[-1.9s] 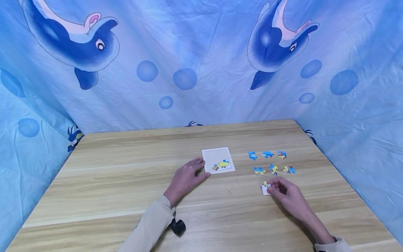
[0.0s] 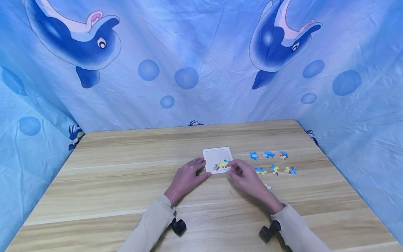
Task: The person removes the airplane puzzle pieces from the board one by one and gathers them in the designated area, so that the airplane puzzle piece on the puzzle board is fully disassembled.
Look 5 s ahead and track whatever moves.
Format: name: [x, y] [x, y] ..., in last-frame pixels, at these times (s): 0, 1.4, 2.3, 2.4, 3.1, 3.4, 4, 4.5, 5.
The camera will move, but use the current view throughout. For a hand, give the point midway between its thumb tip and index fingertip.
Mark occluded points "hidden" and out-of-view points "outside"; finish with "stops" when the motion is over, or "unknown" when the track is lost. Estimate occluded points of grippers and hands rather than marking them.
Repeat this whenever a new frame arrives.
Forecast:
yellow and white edge puzzle piece: [220, 166] [221, 167] [220, 166] [220, 166] [218, 166] [220, 167] [230, 167] [245, 171] [260, 175]
right hand: [224, 172] [217, 169] [215, 169] [215, 169] [217, 168] [218, 167] [230, 168] [245, 170] [260, 174]

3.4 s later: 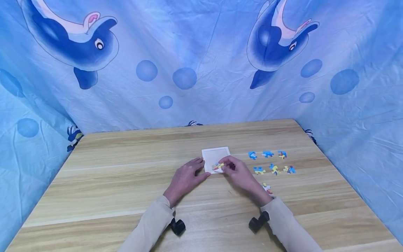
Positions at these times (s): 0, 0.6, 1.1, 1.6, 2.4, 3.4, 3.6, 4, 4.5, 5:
yellow and white edge puzzle piece: [219, 167] [229, 167] [244, 170] [259, 175] [281, 183] [283, 188] stops
right hand: [217, 167] [229, 168] [243, 170] [259, 173] [281, 181] [283, 183] [282, 179] [274, 173] [249, 169] [230, 167]

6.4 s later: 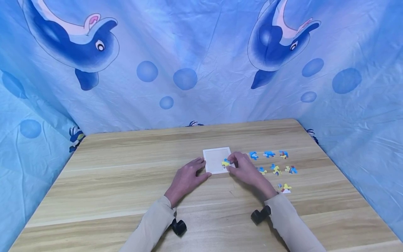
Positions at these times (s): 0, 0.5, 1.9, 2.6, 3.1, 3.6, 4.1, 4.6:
blue, yellow and white corner puzzle piece: [226, 164] [224, 165] [244, 167] [262, 171] [275, 174] [290, 179] [297, 184] [299, 186]
right hand: [225, 166] [222, 165] [244, 166] [264, 170] [278, 173] [293, 177] [300, 181] [301, 184]

